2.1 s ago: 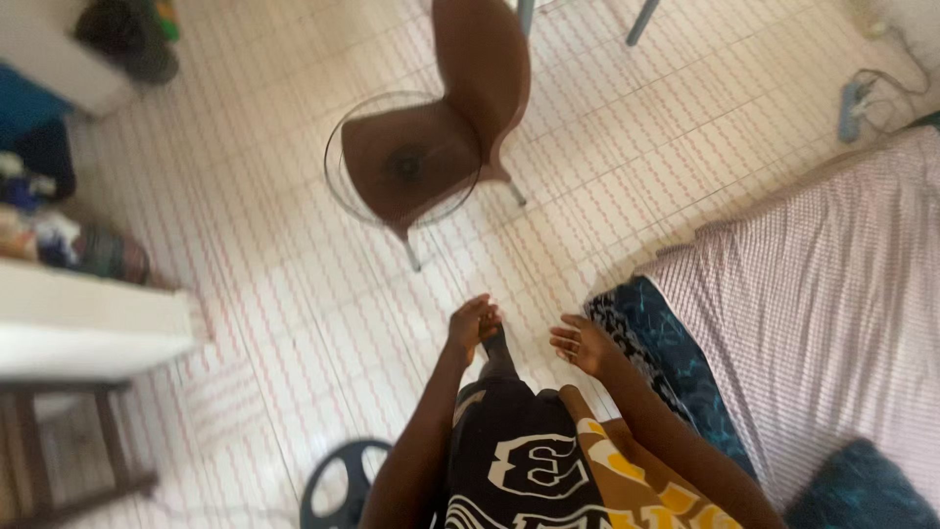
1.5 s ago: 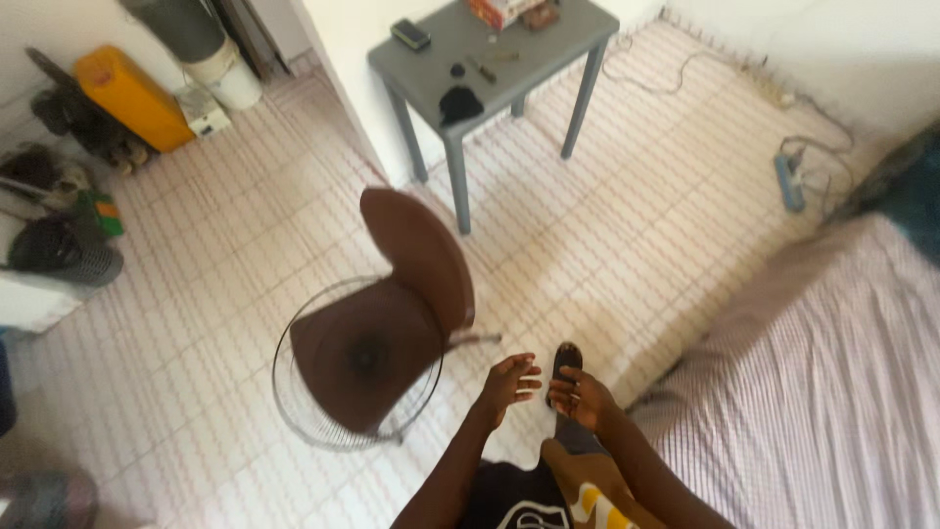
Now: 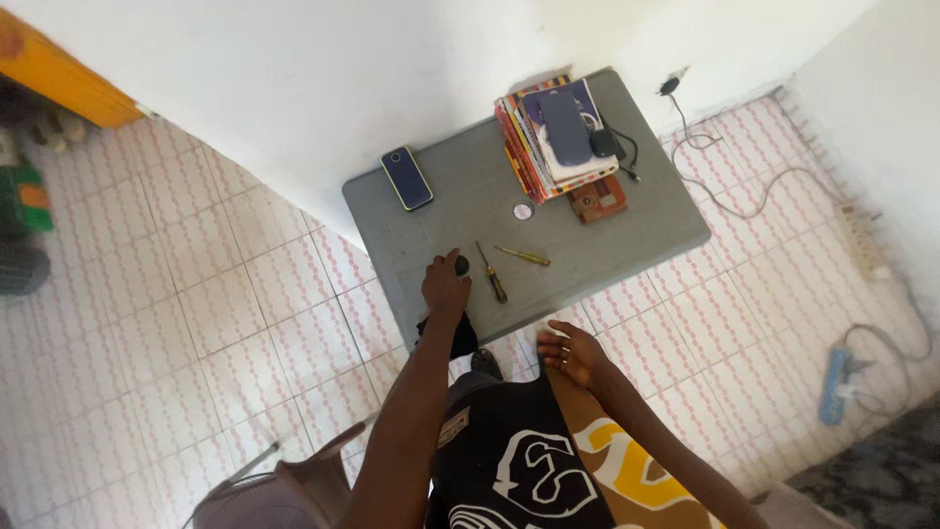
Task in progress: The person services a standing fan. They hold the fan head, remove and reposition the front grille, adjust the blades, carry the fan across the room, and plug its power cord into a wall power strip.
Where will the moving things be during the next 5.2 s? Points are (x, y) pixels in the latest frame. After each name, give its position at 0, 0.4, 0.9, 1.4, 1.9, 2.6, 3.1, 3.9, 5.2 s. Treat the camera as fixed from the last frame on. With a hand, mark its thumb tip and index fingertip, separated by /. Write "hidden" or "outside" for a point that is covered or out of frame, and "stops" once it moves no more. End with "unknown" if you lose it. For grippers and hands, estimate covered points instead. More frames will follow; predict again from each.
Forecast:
small round black blade cap: (461, 266) (451, 225) (415, 342) outside outside outside outside outside outside
left hand: (468, 280)/(456, 251) (448, 245)/(451, 241) (416, 334)/(434, 312) outside/(432, 522) outside outside outside outside outside
right hand: (557, 324)/(549, 325) (541, 257)/(531, 263) (433, 314)/(425, 307) outside/(425, 524) outside outside outside outside outside

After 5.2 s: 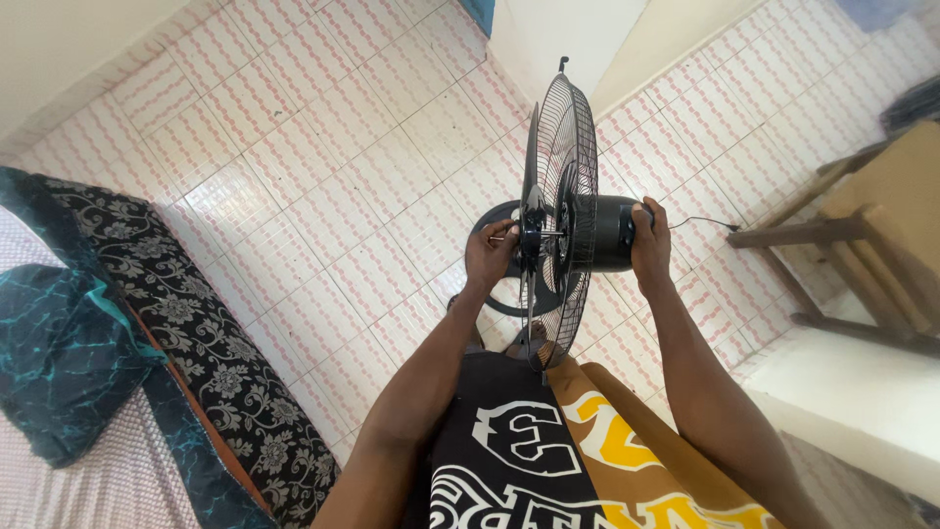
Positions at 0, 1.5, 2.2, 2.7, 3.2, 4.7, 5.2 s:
left hand: (518, 229)/(513, 220) (519, 224)/(518, 212) (520, 226)/(517, 215) (519, 215)/(523, 214) (520, 216)/(521, 202) (507, 197)/(518, 226) (487, 193)/(508, 223)
right hand: (639, 209)/(642, 199) (612, 215)/(640, 201) (579, 229)/(611, 186) (547, 230)/(563, 240) (558, 219)/(559, 236) (637, 204)/(626, 209) (628, 195)/(615, 205)

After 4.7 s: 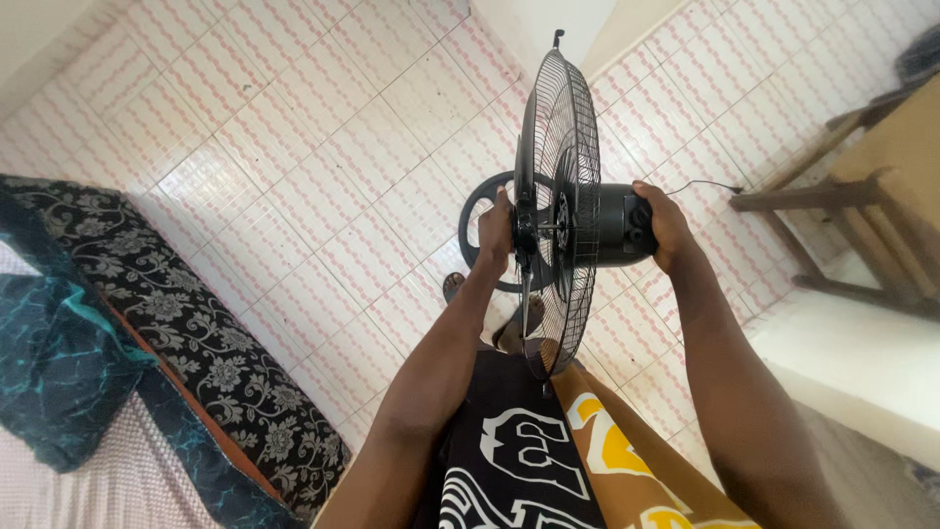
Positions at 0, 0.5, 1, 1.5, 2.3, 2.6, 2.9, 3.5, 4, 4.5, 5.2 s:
small round black blade cap: (511, 228) (501, 232) (503, 230) (507, 231) (508, 243) (509, 246) (513, 247) (510, 249) (510, 226) (513, 222) (527, 218)
left hand: (501, 185)/(514, 216) (480, 182)/(503, 213) (490, 179)/(508, 188) (487, 183)/(535, 196) (505, 192)/(527, 205) (510, 191)/(532, 206) (511, 194)/(531, 204) (514, 193)/(529, 206) (491, 172)/(506, 194) (513, 200)/(517, 215) (530, 213)/(533, 203)
right hand: (642, 190)/(630, 194) (633, 181)/(619, 191) (630, 176)/(615, 187) (640, 184)/(615, 185) (638, 191)/(617, 192) (641, 198)/(623, 197) (642, 199)/(621, 197) (642, 199)/(626, 196) (659, 192)/(674, 172) (549, 131)/(557, 83) (586, 127)/(587, 108)

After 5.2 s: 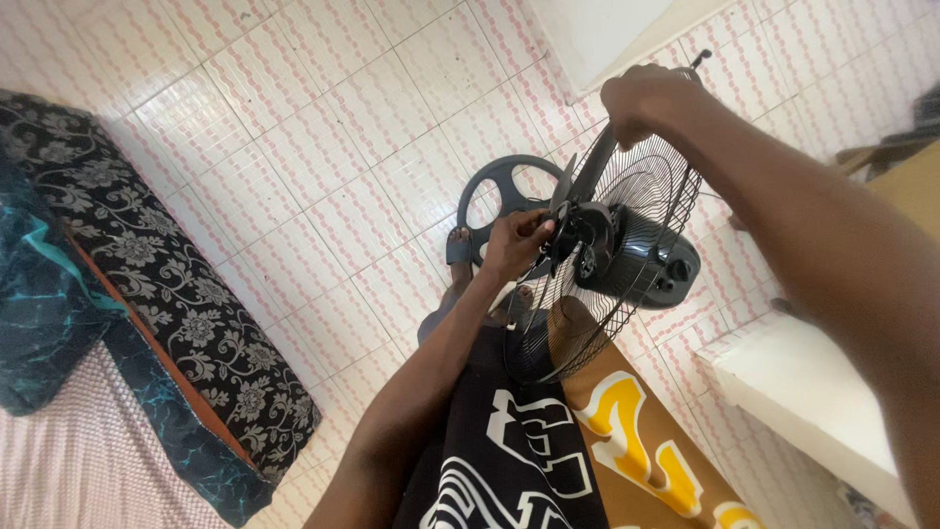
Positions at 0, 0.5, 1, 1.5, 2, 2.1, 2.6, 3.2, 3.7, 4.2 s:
small round black blade cap: (548, 228) (548, 220) (544, 222) (545, 222) (537, 222) (537, 221) (538, 221) (534, 223) (529, 232) (530, 240)
left hand: (553, 224)/(555, 213) (551, 220)/(549, 218) (540, 220)/(542, 209) (540, 235)/(548, 211) (535, 213)/(541, 208) (534, 212)/(540, 208) (535, 207)/(542, 208) (545, 176)/(538, 212) (541, 172)/(545, 192) (542, 187)/(564, 203)
right hand: (630, 147)/(634, 126) (631, 112)/(630, 105) (628, 109)/(628, 102) (625, 112)/(628, 105) (621, 117)/(626, 106) (621, 120)/(629, 108) (614, 117)/(627, 109) (683, 234)/(673, 233) (678, 229)/(651, 225) (675, 229)/(655, 231)

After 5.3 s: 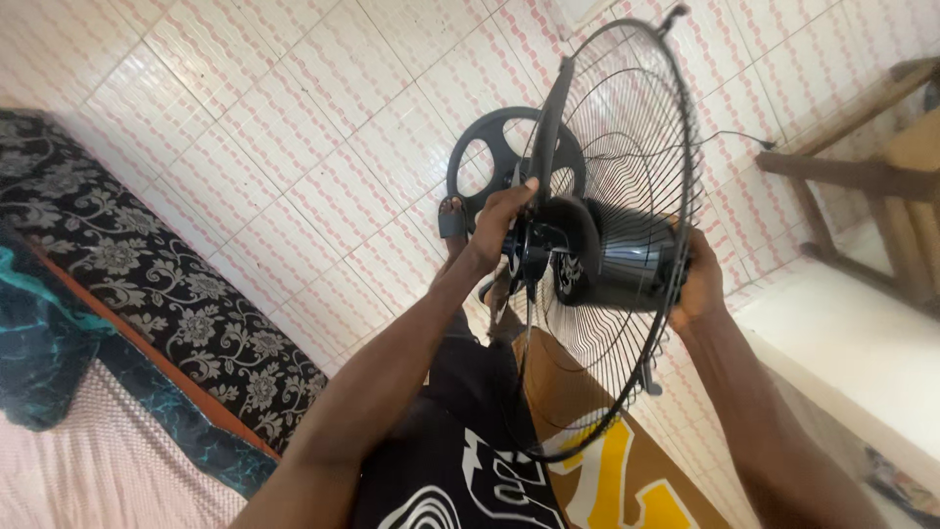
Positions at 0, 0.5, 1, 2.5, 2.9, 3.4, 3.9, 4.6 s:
black standing fan: (595, 256) (600, 254) (601, 249) (591, 249) (591, 250) (575, 233) (578, 254) (578, 257)
left hand: (533, 192)/(542, 205) (546, 197)/(554, 205) (541, 194)/(546, 207) (525, 191)/(542, 197) (518, 182)/(545, 189) (504, 220)/(508, 219) (518, 226)/(513, 205) (509, 231)/(508, 207)
right hand: (684, 227)/(664, 225) (689, 223)/(665, 221) (690, 219)/(671, 221) (682, 213)/(662, 216) (678, 215)/(659, 216) (666, 195)/(722, 148) (566, 181)/(571, 193) (576, 180)/(582, 198)

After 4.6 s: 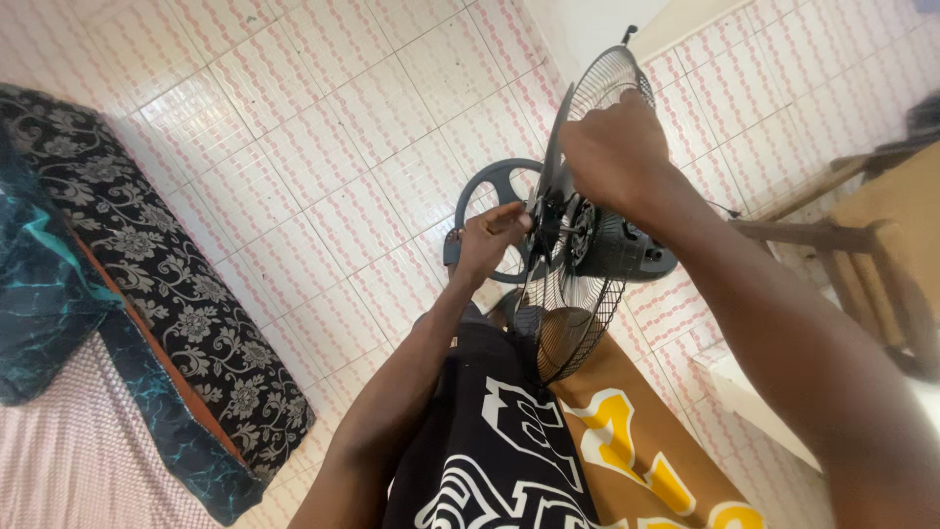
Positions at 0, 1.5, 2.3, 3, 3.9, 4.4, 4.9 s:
left hand: (526, 224)/(525, 209) (523, 151)/(552, 165) (536, 167)/(559, 182) (538, 182)/(552, 193) (539, 166)/(557, 190) (507, 193)/(518, 199) (522, 217)/(526, 217)
right hand: (593, 159)/(597, 172) (588, 168)/(597, 179) (648, 222)/(641, 224) (646, 222)/(639, 222) (648, 216)/(637, 216) (680, 225)/(659, 226) (554, 436)/(554, 428)

